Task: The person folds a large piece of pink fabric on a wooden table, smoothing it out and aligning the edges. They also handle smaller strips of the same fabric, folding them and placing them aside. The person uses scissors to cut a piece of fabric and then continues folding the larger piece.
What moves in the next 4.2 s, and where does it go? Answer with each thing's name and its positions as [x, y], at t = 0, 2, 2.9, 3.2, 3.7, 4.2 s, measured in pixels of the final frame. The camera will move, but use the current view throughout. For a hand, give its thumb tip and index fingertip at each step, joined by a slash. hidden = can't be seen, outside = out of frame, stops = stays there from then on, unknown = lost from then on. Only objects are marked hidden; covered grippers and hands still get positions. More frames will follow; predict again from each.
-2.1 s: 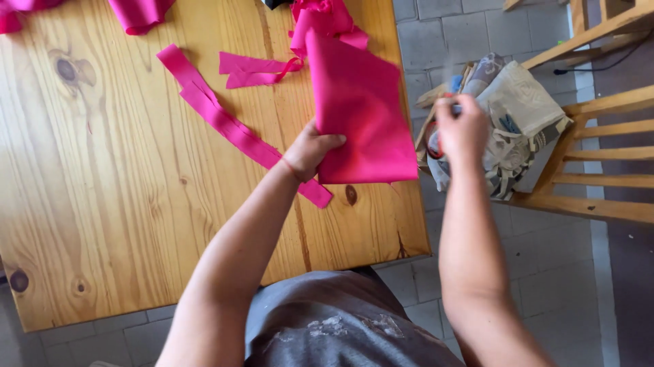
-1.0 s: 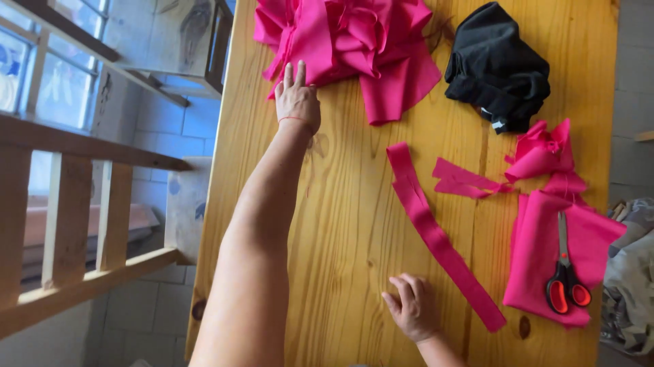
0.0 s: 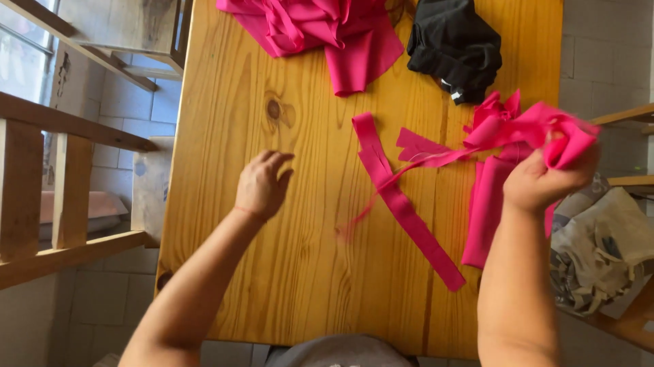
ragged pink fabric scrap: [521, 127] [473, 93] hidden hidden hidden hidden
long wide pink fabric strip: hidden [359, 35] [312, 320] [346, 308] [357, 283] [345, 269]
left hand: [291, 168]/[293, 154] [440, 60]/[434, 53] [222, 332]/[167, 336] [344, 259]/[328, 222] [373, 336]/[377, 327] [234, 200]/[242, 202]
right hand: [542, 129]/[543, 133] [410, 159]/[455, 119] [404, 351]/[401, 354] [410, 318]/[414, 311] outside/[392, 358] [469, 353]/[476, 347]

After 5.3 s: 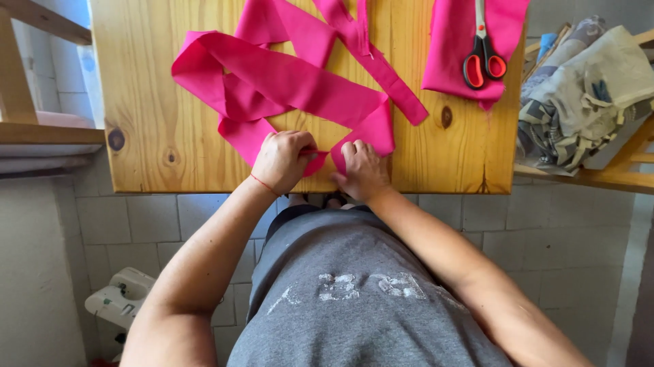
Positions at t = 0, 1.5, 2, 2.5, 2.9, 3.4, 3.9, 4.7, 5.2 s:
long wide pink fabric strip: [286, 82] [360, 134] [362, 138] [369, 135] [308, 142] [298, 141] [322, 141] [337, 140] [287, 134]
left hand: [312, 156]/[311, 152] [266, 160]/[267, 147] [127, 161]/[137, 167] [131, 160]/[122, 150] [64, 122]/[55, 138] [65, 136]/[60, 140] [118, 146]/[117, 136] [127, 145]/[124, 126] [67, 134]/[72, 122]

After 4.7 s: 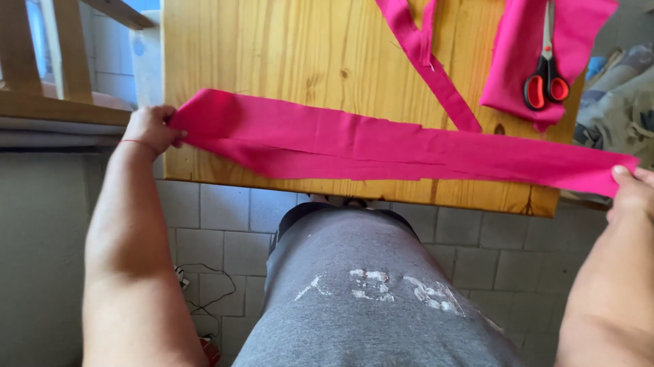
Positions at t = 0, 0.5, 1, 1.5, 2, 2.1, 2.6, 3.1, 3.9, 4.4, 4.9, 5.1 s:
narrow pink fabric strip: [426, 63] [426, 63] [426, 63] [426, 63] [426, 63] [426, 63] [426, 63] [426, 63] [421, 61] [528, 136] [520, 91] [514, 73]
long wide pink fabric strip: [393, 148] [348, 138] [255, 113] [351, 127] [343, 130] [347, 132] [395, 136] [531, 81] [558, 94] stops
left hand: [180, 131]/[179, 113] [129, 116]/[134, 104] [132, 58]/[160, 69] [348, 150]/[353, 100] [302, 132]/[283, 125] [307, 133]/[294, 125] [427, 177]/[425, 138] [366, 158]/[371, 143] [410, 136]/[449, 75] [472, 201]/[466, 195] [344, 75]/[345, 68] outside
right hand: [618, 162]/[630, 162] [588, 150]/[599, 147] [390, 127]/[391, 105] [447, 131]/[444, 131] [395, 149]/[421, 134] [395, 146]/[409, 139] [412, 136]/[415, 129] [563, 63]/[599, 50] [434, 124]/[442, 115] [614, 85]/[628, 79] [474, 90]/[487, 69] [393, 93]/[395, 78]

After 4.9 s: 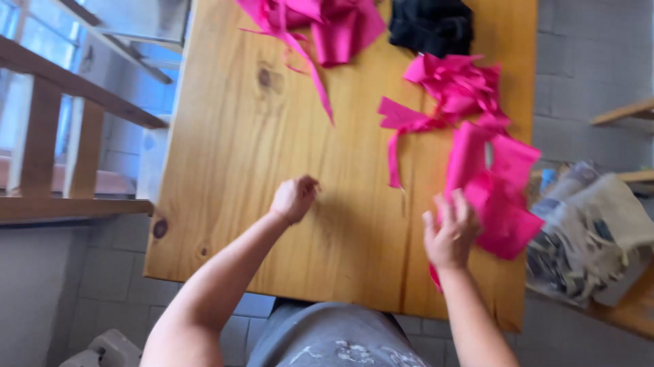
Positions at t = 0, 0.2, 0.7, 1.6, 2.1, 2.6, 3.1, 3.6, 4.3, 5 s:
narrow pink fabric strip: [465, 219] [451, 223] stops
thin pink fabric scrap: [301, 56] [301, 56] [344, 134] hidden hidden hidden hidden hidden hidden hidden
tapered pink fabric panel: [296, 10] [296, 10] [296, 10] outside [321, 194] [337, 226] [294, 193] [301, 207] [301, 214] [304, 201]
left hand: [317, 191]/[319, 183] [288, 113]/[296, 93] [338, 125]/[343, 122] outside [321, 147]/[310, 151] [348, 261]/[351, 248] [230, 214]/[216, 204] [257, 268]/[261, 260] [180, 260]/[186, 255] [186, 240]/[181, 238]
right hand: [426, 215]/[435, 199] [356, 213]/[359, 200] [327, 143]/[358, 109] [354, 142]/[373, 113] [331, 184]/[336, 176] [337, 284]/[347, 257] [421, 228]/[394, 214] [384, 258]/[377, 257] [407, 283]/[392, 278] [407, 264]/[408, 260]

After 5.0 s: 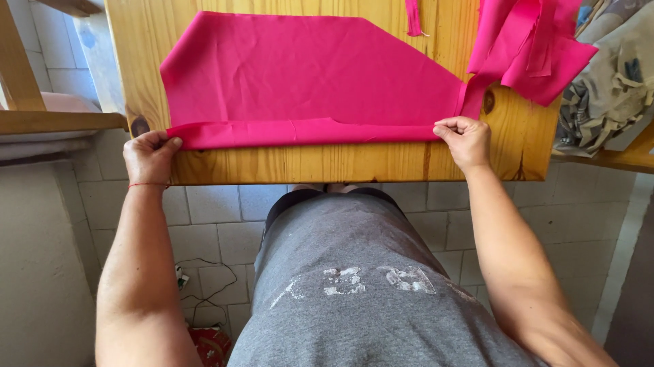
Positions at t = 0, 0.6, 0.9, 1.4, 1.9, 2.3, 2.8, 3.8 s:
tapered pink fabric panel: [301, 82] [303, 83] [298, 97] [296, 103] [266, 95] [259, 85] [260, 85] [288, 87]
left hand: [180, 138]/[173, 137] [168, 154]/[167, 146] [153, 173]/[170, 154] [168, 109]/[158, 120] [176, 53]/[182, 59] [179, 50]/[176, 51] [184, 58]/[175, 59] [178, 92]/[164, 96]
right hand: [434, 126]/[434, 121] [428, 141]/[429, 128] [427, 148]/[421, 152] [416, 120]/[419, 103] [416, 127]/[419, 107] [414, 124]/[417, 106] [406, 121]/[426, 93] [398, 128]/[430, 97]

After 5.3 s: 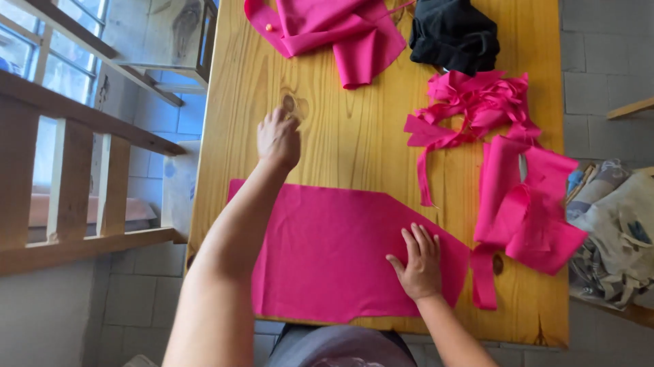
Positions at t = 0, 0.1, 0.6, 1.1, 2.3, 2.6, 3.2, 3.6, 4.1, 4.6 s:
large rectangular pink fabric piece: [342, 31] [342, 31] [350, 13] [384, 94] [320, 258] [319, 260] [318, 246] [323, 243] [318, 253] [319, 251]
left hand: [295, 132]/[296, 127] [313, 94]/[312, 87] [341, 20]/outside [356, 53]/[387, 49] [237, 308]/[243, 306] [213, 305]/[217, 308] [186, 266]/[197, 249] [170, 294]/[183, 281] [196, 285]/[195, 279] [216, 296]/[209, 290]
right hand: [386, 254]/[403, 229] [388, 251]/[404, 227] [388, 248]/[402, 226] [368, 243]/[418, 201] [441, 309]/[418, 302] [439, 315]/[419, 308] [459, 285]/[440, 271] [473, 314]/[452, 306] [441, 312]/[427, 298] [421, 302]/[427, 299]

